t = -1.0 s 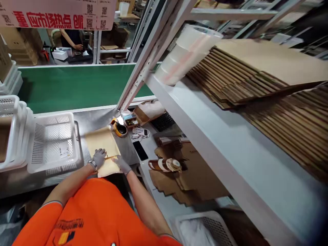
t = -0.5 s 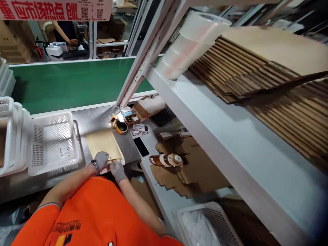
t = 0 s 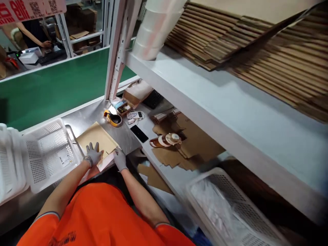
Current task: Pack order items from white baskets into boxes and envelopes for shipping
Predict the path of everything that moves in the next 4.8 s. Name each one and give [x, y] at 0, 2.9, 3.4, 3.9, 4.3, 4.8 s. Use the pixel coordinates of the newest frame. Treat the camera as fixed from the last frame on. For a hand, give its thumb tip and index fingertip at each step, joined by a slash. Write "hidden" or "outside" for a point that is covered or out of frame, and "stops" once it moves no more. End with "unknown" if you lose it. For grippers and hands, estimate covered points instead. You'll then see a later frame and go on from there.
left hand: [101, 156]/[103, 150] [108, 164]/[105, 153] [104, 161]/[104, 155] [112, 166]/[109, 156] [107, 178]/[104, 165] [67, 158]/[70, 154]

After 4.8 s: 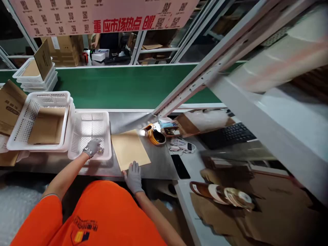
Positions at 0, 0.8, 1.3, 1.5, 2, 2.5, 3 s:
white shipping label: [99, 150] [100, 139] [133, 163] [139, 172] [144, 163] [148, 165] [146, 165]
left hand: [100, 145]/[102, 143] [101, 140]/[100, 141] [127, 160]/[125, 152] [134, 178]/[132, 174] [150, 172]/[147, 170] [155, 174]/[150, 172] [153, 174]/[149, 173]

